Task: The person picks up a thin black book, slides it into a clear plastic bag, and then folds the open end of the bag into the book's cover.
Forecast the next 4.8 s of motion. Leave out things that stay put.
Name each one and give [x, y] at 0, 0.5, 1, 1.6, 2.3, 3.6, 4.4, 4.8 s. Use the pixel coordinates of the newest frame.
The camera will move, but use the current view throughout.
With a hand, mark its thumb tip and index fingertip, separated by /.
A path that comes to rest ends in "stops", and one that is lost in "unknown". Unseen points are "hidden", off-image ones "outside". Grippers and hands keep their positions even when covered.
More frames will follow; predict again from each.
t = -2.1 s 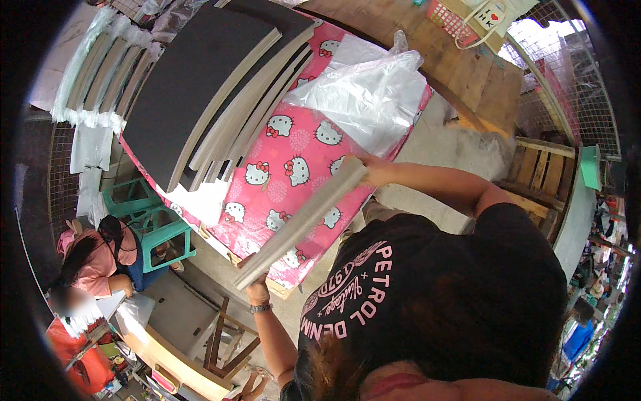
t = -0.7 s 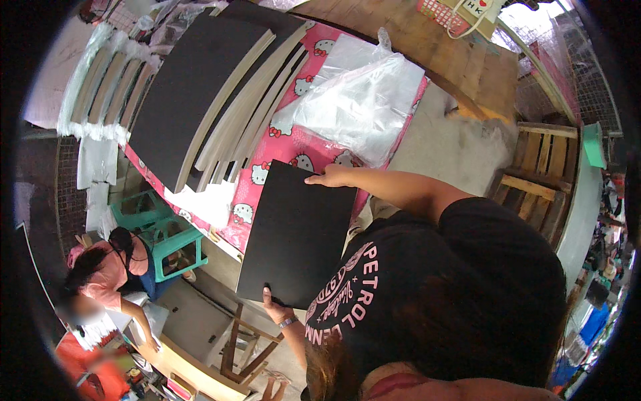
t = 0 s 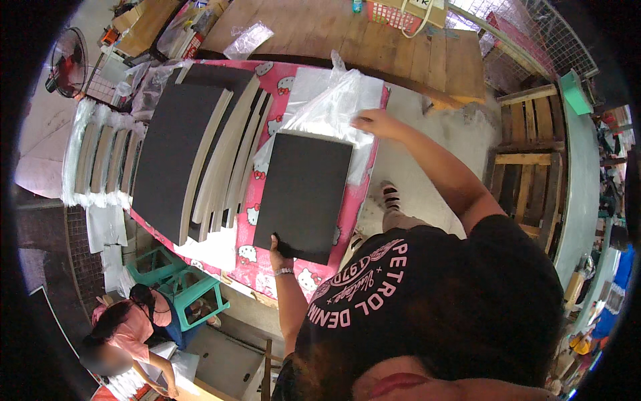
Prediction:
left hand: [271, 238]/[278, 234] [288, 186]/[268, 199] [362, 102]/[342, 98] [353, 83]/[348, 90] [381, 48]/[376, 53] [404, 53]/[398, 59] [336, 61]/[335, 66] [304, 61]/[307, 66]
right hand: [353, 126]/[358, 124] [466, 87]/[464, 91] [386, 14]/[381, 17] [286, 62]/[283, 65] [307, 21]/[310, 29] [321, 55]/[322, 62] [308, 56]/[308, 61] [264, 48]/[264, 52]

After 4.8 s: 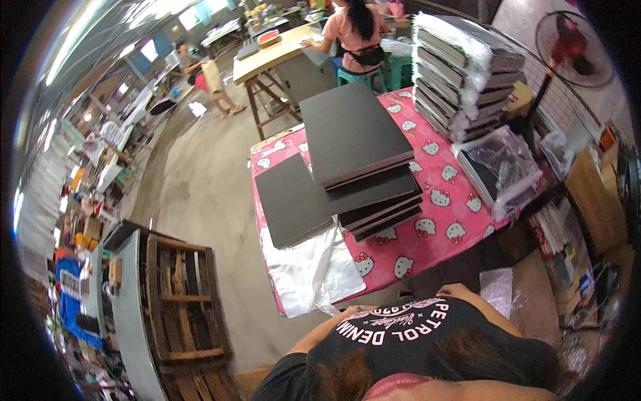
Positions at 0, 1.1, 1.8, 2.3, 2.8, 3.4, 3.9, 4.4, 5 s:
stack of thin black boards: [355, 132] [360, 141] [381, 181] [409, 258] [386, 274] [395, 270] [402, 300] [414, 318] [420, 317]
bunch of clear plastic bags: [322, 269] [322, 269] [322, 269] [322, 269] [322, 269] [322, 269] [325, 263] [353, 326] [385, 322]
left hand: [384, 311]/[384, 311] [307, 193]/[308, 180] [298, 214]/[307, 206] [385, 296]/[377, 280] [381, 306]/[372, 293] [321, 301]/[297, 298] [315, 283]/[305, 274] [331, 335]/[329, 329] [370, 299]/[368, 294]
right hand: [435, 297]/[438, 295] [401, 163]/[397, 136] [429, 198]/[424, 185] [437, 298]/[440, 267] [419, 291]/[422, 271] [423, 283]/[424, 267] [426, 292]/[432, 279] [394, 321]/[393, 315] [383, 304]/[378, 308]

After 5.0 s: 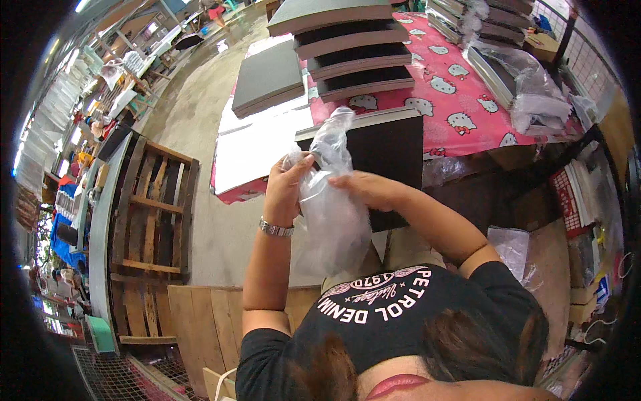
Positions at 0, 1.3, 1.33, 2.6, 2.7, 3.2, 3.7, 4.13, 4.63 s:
bunch of clear plastic bags: [329, 206] [323, 199] [321, 201] [362, 194] [361, 199] [292, 254] [353, 242] [315, 236] [303, 228]
clear plastic bag: hidden hidden hidden hidden hidden [340, 253] [397, 216] [370, 213] [372, 169]
left hand: [311, 158]/[313, 155] [307, 188]/[297, 183] [308, 192]/[299, 184] [361, 188]/[351, 183] [354, 191]/[350, 190] [278, 249]/[292, 243] [327, 259]/[326, 252] [294, 234]/[298, 229] [276, 185]/[273, 174]
right hand: [332, 177]/[328, 192] [361, 131]/[372, 136] [365, 132]/[378, 137] [373, 151]/[371, 156] [365, 164]/[362, 170] [396, 238]/[387, 239] [420, 178]/[415, 183] [396, 193]/[393, 201] [422, 170]/[413, 143]

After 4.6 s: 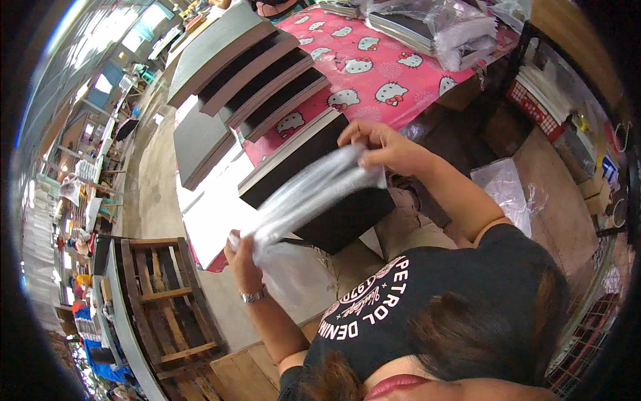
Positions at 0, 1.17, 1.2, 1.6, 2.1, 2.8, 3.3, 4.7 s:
bunch of clear plastic bags: [285, 271] [284, 293] [284, 292] [300, 272] [294, 232] [256, 187] [258, 235] [281, 285]
thin black board with white back: [325, 198] [359, 247] [379, 268] stops
clear plastic bag: [311, 195] [359, 244] [379, 271] stops
left hand: [247, 241]/[240, 233] [323, 258]/[326, 256] [325, 258]/[328, 256] [314, 267]/[314, 240] [251, 207]/[246, 185] [252, 211]/[251, 186] [223, 204]/[223, 197] [276, 271]/[278, 258]
right hand: [362, 167]/[341, 146] [401, 206]/[397, 207] [400, 207]/[397, 208] [317, 256]/[307, 239] [275, 206]/[256, 173] [270, 223]/[245, 205] [267, 188]/[272, 175] [373, 231]/[379, 230]

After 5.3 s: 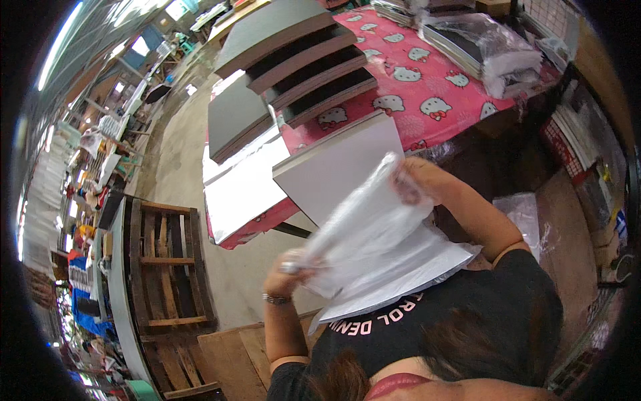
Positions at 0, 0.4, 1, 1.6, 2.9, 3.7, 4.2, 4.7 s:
bunch of clear plastic bags: [320, 269] [295, 237] [303, 277] [317, 293] [312, 226] [315, 206] [303, 240] [348, 264]
thin black board with white back: hidden [353, 191] [370, 228] [387, 261] [401, 275] stops
clear plastic bag: [366, 221] [348, 195] [374, 238] [385, 264] [401, 279] stops
clear plastic bag: hidden hidden hidden hidden hidden hidden [336, 245] [387, 223]
left hand: [308, 275]/[317, 256] [272, 218]/[263, 205] [302, 251]/[301, 249] [328, 256]/[332, 252] [316, 219]/[318, 197] [308, 193]/[301, 187] [272, 224]/[292, 218] [322, 277]/[330, 264]
right hand: [398, 181]/[393, 183] [405, 157]/[390, 132] [436, 203]/[423, 191] [437, 227]/[428, 220] [328, 220]/[313, 184] [331, 175]/[338, 178] [367, 255]/[362, 257] [422, 144]/[414, 151]

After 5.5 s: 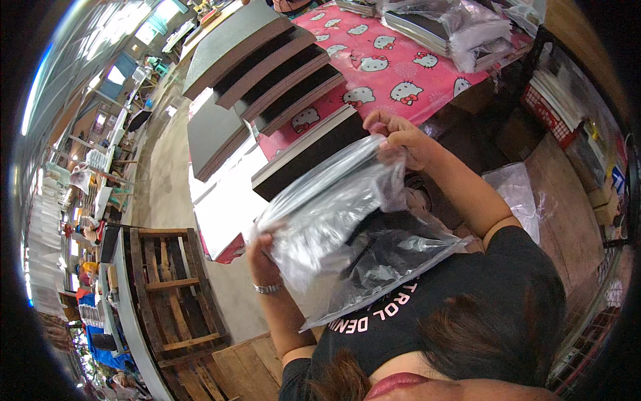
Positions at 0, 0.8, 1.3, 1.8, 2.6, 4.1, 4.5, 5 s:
bunch of clear plastic bags: [295, 256] [310, 280] [295, 259] [293, 226] [313, 233] [297, 258] [275, 251] [286, 270]
thin black board with white back: [330, 190] [357, 226] [385, 263] stops
thin black board with white back: hidden hidden hidden hidden hidden hidden [335, 188] [337, 210]
clear plastic bag: [330, 200] [357, 226] [385, 266] stops
clear plastic bag: hidden hidden hidden hidden hidden [347, 194] [321, 187] [345, 215]
left hand: [269, 233]/[270, 218] [299, 253]/[307, 250] [295, 247]/[293, 237] [295, 219]/[287, 203] [307, 222]/[301, 218] [291, 252]/[290, 237] [237, 233]/[243, 216] [267, 248]/[261, 239]
right hand: [388, 146]/[371, 133] [419, 190]/[404, 186] [382, 177]/[377, 172] [309, 203]/[306, 196] [312, 189]/[313, 202] [373, 122]/[358, 114] [377, 143]/[350, 123] [398, 172]/[385, 164]

